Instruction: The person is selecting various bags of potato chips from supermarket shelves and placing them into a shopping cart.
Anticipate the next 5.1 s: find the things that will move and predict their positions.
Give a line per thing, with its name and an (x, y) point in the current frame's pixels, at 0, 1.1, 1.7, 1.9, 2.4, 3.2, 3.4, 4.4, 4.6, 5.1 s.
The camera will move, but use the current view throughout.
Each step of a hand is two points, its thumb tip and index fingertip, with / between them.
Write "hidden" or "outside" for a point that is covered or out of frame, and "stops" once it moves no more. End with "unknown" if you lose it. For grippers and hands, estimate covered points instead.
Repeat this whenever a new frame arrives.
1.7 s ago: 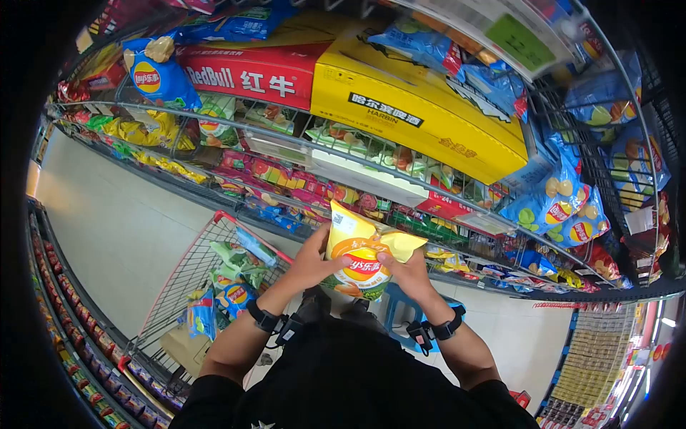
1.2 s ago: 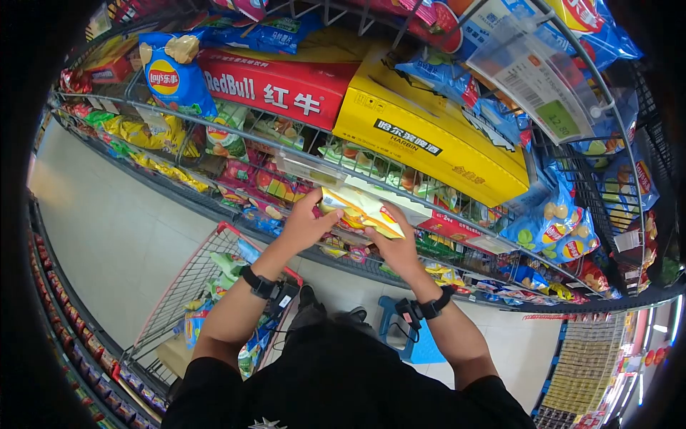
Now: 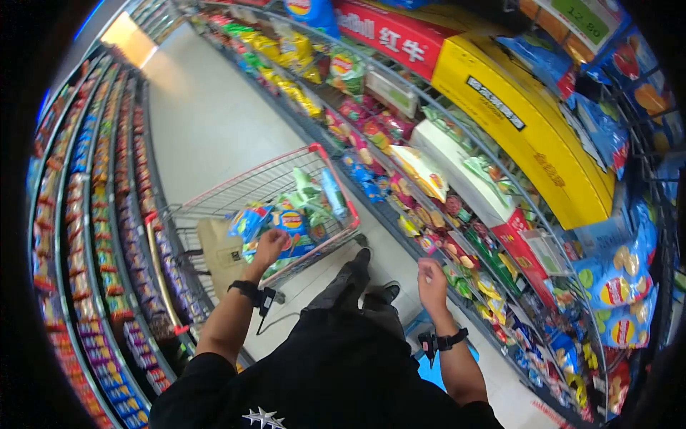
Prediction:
dark blue tomato Lay's chip bag: (292, 228) (292, 228) (287, 231) (289, 226) (274, 210) (412, 312) (418, 324) (374, 216) (342, 189) (317, 215)
left hand: (285, 235)/(287, 237) (251, 242)/(256, 249) (282, 257)/(280, 266) (283, 248)/(284, 252) (240, 235)/(244, 238) (389, 330)/(407, 292) (401, 344)/(412, 305) (314, 235)/(321, 208) (304, 224)/(306, 186) (293, 220)/(310, 190)
right hand: (420, 270)/(420, 263) (314, 285)/(311, 281) (312, 281)/(309, 274) (316, 279)/(313, 273) (324, 235)/(314, 231) (404, 347)/(439, 320) (409, 357)/(439, 328) (354, 228)/(382, 214) (314, 226)/(351, 190) (311, 214)/(351, 173)

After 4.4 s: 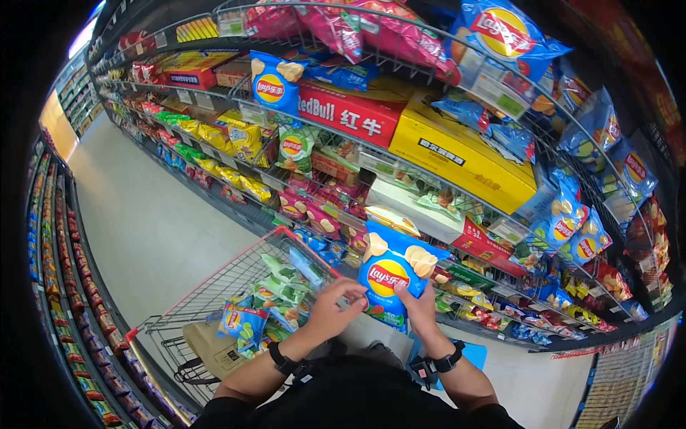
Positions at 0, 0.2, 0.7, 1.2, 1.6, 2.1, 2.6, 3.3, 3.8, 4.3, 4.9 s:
dark blue tomato Lay's chip bag: (394, 275) (368, 262) (357, 289) (374, 278) (367, 263) (367, 259) (334, 200) (331, 73) (328, 97) (329, 104) (331, 112)
left hand: (363, 306)/(362, 282) (357, 299)/(346, 267) (345, 300)/(343, 271) (363, 296)/(359, 258) (359, 261)/(353, 250) (352, 256)/(348, 245) (347, 240)/(313, 200) (307, 79)/(295, 47) (315, 87)/(308, 81) (208, 227)/(294, 166) (140, 350)/(188, 254)
right hand: (395, 286)/(405, 269) (367, 297)/(382, 259) (377, 284)/(387, 244) (395, 261)/(397, 250) (384, 264)/(383, 257) (380, 263)/(377, 257) (349, 269)/(360, 220) (346, 100)/(361, 73) (333, 111)/(347, 98) (348, 112)/(366, 104) (361, 116)/(375, 106)

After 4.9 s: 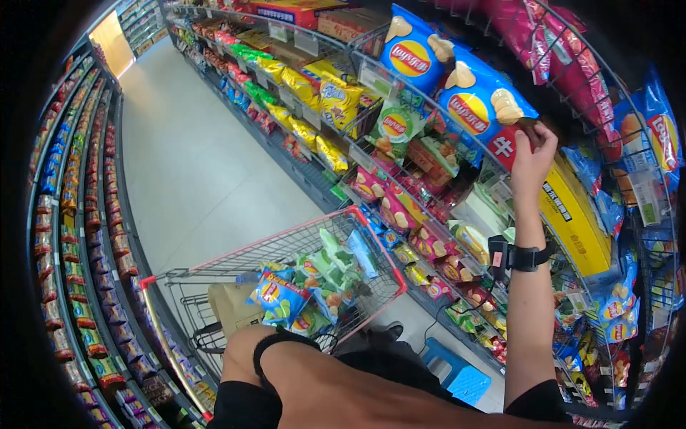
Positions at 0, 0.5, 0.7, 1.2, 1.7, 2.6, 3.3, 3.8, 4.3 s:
dark blue tomato Lay's chip bag: (479, 107) (487, 95) stops
light green Lay's chip bag: (337, 253) (337, 253) (337, 253) (339, 246) (429, 279) (541, 344) (530, 351) (532, 342) (525, 336)
left hand: outside/(570, 428) (353, 263)/(354, 257) (355, 277)/(350, 268) (351, 263)/(352, 263) (430, 306)/(432, 304) (540, 359)/(542, 337) (531, 364)/(530, 341) (515, 359)/(517, 335) (530, 363)/(525, 341)
right hand: (520, 131)/(534, 126) (495, 242)/(494, 243) (465, 294)/(463, 292) (474, 318)/(472, 314) (480, 329)/(469, 321) (547, 358)/(555, 341) (535, 363)/(535, 346) (533, 355)/(534, 344) (534, 380)/(552, 355)

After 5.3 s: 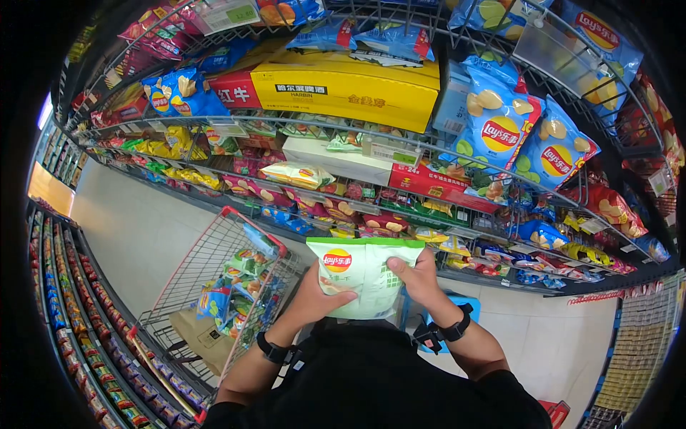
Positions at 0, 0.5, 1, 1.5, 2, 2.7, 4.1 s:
light green Lay's chip bag: (362, 276) (364, 274) (354, 260) (350, 263) (328, 238) (229, 185) (250, 139)
left hand: (356, 294)/(344, 258) (354, 292)/(345, 257) (346, 263)/(340, 246) (339, 257)/(339, 248) (304, 264)/(293, 244) (217, 187)/(217, 180) (231, 228)/(233, 228)
right hand: (389, 260)/(385, 247) (395, 251)/(391, 239) (370, 267)/(367, 250) (365, 265)/(359, 260) (333, 254)/(341, 231) (237, 193)/(244, 177) (241, 195)/(243, 189)

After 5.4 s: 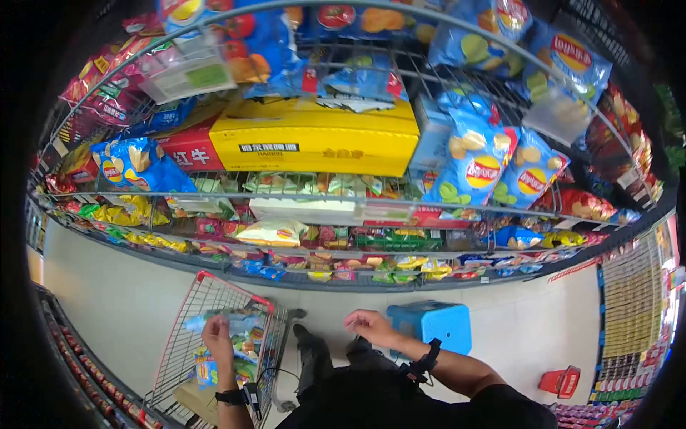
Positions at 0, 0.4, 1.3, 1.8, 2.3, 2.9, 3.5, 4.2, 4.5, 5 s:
pale blue Lay's chip bag: (222, 322) (373, 313) (412, 323) (405, 332) (422, 305) (391, 305) (412, 328) (399, 306) (414, 289) (416, 286)
left hand: (227, 321)/(226, 319) (358, 363)/(354, 358) (414, 342)/(404, 323) (412, 353)/(398, 332) (413, 348)/(405, 322) (408, 333)/(386, 308) (416, 348)/(405, 320) (411, 324)/(393, 305) (415, 320)/(401, 294) (430, 300)/(418, 280)
right hand: (352, 329)/(345, 324) (419, 314)/(385, 322) (442, 353)/(448, 314) (429, 350)/(423, 326) (440, 323)/(441, 306) (436, 359)/(442, 318) (458, 326)/(449, 301) (433, 323)/(423, 305) (436, 315)/(436, 291) (459, 301)/(460, 274)

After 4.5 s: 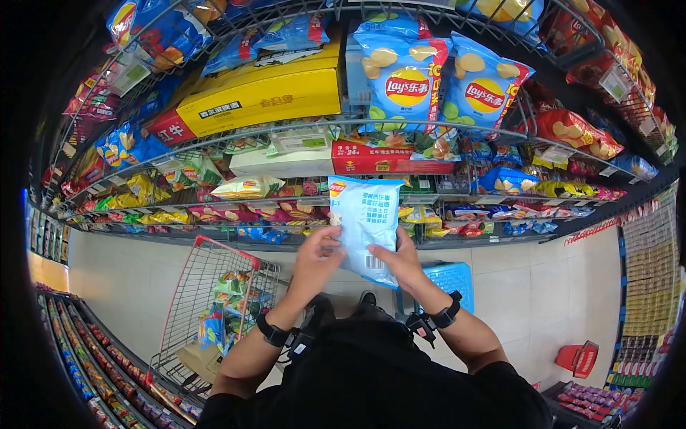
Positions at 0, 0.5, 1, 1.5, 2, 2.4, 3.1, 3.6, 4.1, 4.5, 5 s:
pale blue Lay's chip bag: (366, 228) (368, 225) (441, 156) (449, 172) (443, 196) stops
blue lime Lay's bag with red stripe: (211, 330) (211, 330) (211, 330) (211, 330) (211, 330) (211, 330) (217, 344) (188, 301) (234, 274) (277, 266) (322, 255)
left hand: (346, 252)/(333, 225) (362, 231)/(352, 211) (439, 168)/(428, 143) (431, 171)/(425, 157) (285, 304)/(286, 297) (236, 350)/(236, 345) (233, 351)/(238, 355) (193, 318)/(190, 320) (223, 314)/(223, 309) (266, 287)/(261, 255) (314, 264)/(309, 241)
right hand: (369, 248)/(377, 225) (394, 233)/(400, 206) (460, 168)/(465, 152) (470, 183)/(480, 171) (377, 273)/(372, 268) (279, 314)/(273, 310) (240, 318)/(236, 313) (225, 292)/(232, 292) (246, 282)/(256, 268) (285, 292)/(297, 250) (333, 270)/(339, 247)

